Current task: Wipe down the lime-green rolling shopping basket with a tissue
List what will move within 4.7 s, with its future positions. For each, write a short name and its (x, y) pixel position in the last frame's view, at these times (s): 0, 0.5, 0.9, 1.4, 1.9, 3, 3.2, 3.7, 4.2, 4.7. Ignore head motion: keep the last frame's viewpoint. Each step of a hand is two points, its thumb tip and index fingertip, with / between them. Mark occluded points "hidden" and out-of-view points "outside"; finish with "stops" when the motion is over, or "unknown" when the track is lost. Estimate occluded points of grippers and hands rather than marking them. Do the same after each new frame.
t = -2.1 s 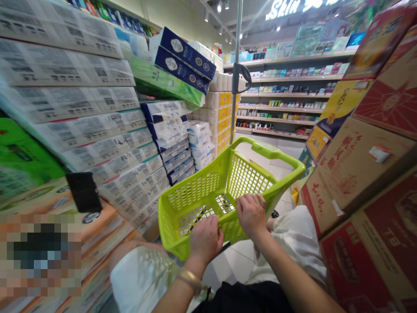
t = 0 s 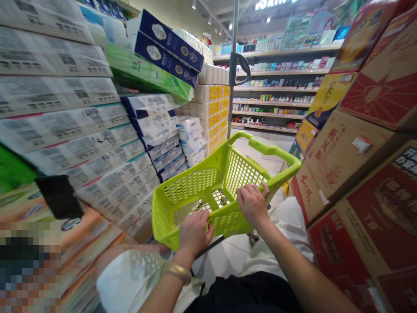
left hand: (207, 223)/(208, 219) (205, 221)/(205, 218) (204, 220)/(204, 217) (202, 218)/(201, 215) (201, 213)/(200, 207) (236, 211)/(237, 195) (236, 212)/(238, 195) (233, 210)/(234, 195) (232, 210)/(232, 196) (229, 209)/(230, 197)
right hand: (238, 191)/(238, 198) (239, 192)/(239, 198) (236, 195)/(235, 200) (243, 191)/(240, 196) (257, 181)/(255, 187) (258, 186)/(254, 189) (268, 184)/(264, 185) (270, 182)/(265, 184) (263, 186)/(258, 188) (260, 188)/(256, 191)

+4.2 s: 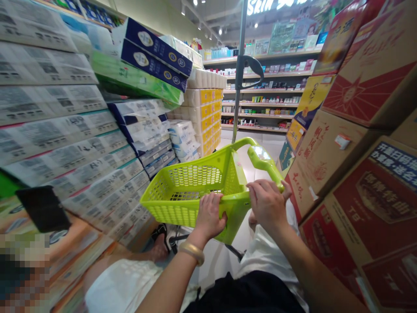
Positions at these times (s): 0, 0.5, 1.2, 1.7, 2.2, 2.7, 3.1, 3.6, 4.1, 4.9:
left hand: (224, 212)/(224, 198) (222, 211)/(221, 199) (224, 211)/(224, 199) (224, 212)/(224, 200) (219, 209)/(219, 203) (218, 207)/(225, 194) (225, 208)/(227, 216) (228, 212)/(224, 223) (221, 213)/(217, 226) (219, 218)/(214, 231)
right hand: (251, 186)/(248, 189) (249, 189)/(246, 192) (254, 186)/(252, 189) (256, 187)/(253, 191) (264, 191)/(259, 197) (235, 214)/(223, 211) (241, 193)/(232, 195) (239, 193)/(229, 193) (234, 200)/(222, 197) (238, 196)/(230, 195)

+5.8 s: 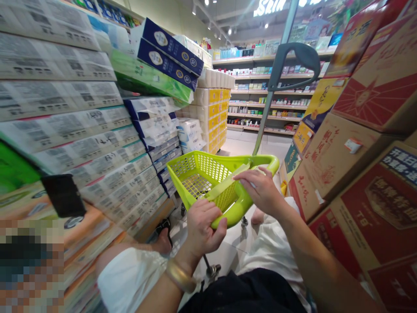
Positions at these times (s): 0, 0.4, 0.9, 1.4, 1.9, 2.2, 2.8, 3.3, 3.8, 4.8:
white tissue: (248, 182) hidden hidden hidden (239, 179) (235, 179) (233, 185) (232, 180) (230, 182) (225, 185)
left hand: (225, 216)/(218, 229) (223, 216)/(219, 228) (223, 216)/(218, 229) (221, 218)/(218, 230) (196, 210)/(200, 212) (217, 204)/(211, 190) (223, 205)/(212, 202) stops
right hand: (241, 179)/(234, 181) (242, 178)/(233, 180) (242, 176)/(234, 179) (242, 175)/(235, 178) (236, 177)/(231, 174) (232, 180)/(226, 175) (234, 185)/(230, 175) (231, 182)/(228, 173) (228, 184)/(225, 174) (226, 187)/(221, 178)

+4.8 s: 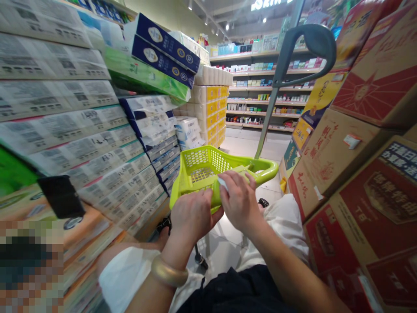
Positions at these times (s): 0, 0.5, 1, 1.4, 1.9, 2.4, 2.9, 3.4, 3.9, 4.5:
white tissue: (223, 183) (235, 184) (245, 183) (249, 183) (242, 176) (236, 174) (240, 173) (246, 179) stops
right hand: (225, 185)/(219, 176) (235, 191)/(230, 177) (243, 193)/(242, 175) (247, 192)/(244, 176) (238, 177)/(232, 171) (233, 174)/(228, 170) (237, 176)/(231, 169) (244, 181)/(237, 172) (244, 184)/(237, 174) (242, 184)/(235, 174)

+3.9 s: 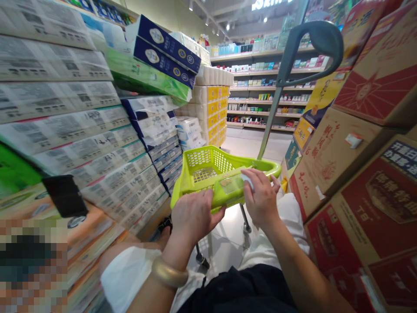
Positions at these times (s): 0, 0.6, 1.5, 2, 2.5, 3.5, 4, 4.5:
white tissue: (247, 179) (245, 180) (238, 178) (241, 177) (241, 178) (231, 178) stops
right hand: (245, 183)/(238, 173) (243, 183)/(236, 173) (236, 179)/(228, 174) (239, 178)/(231, 173) (239, 179)/(231, 174) (232, 181)/(224, 175) (233, 181)/(225, 174) (235, 183)/(227, 175)

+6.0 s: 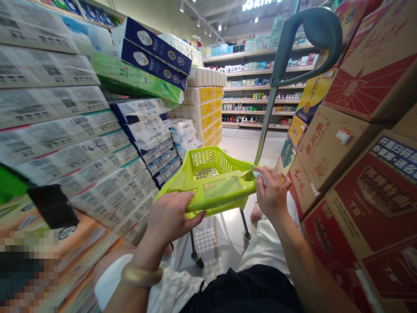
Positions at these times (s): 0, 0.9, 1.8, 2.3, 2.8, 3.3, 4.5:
lime-green rolling shopping basket: (210, 181) (206, 176) (204, 174) (204, 174) (204, 174) (204, 175) (199, 176)
white tissue: (258, 176) (257, 179) (229, 184) (224, 184) (223, 186) (222, 186) (218, 189)
left hand: (202, 210)/(192, 200) (216, 182)/(214, 179) (216, 179)/(215, 174) (217, 179)/(215, 174) (216, 181)/(214, 175) (215, 183)/(214, 178) (207, 186)/(206, 180)
right hand: (259, 177)/(252, 170) (254, 181)/(249, 172) (231, 187)/(225, 177) (227, 188)/(221, 179) (229, 190)/(222, 180) (227, 190)/(220, 180) (222, 193)/(214, 184)

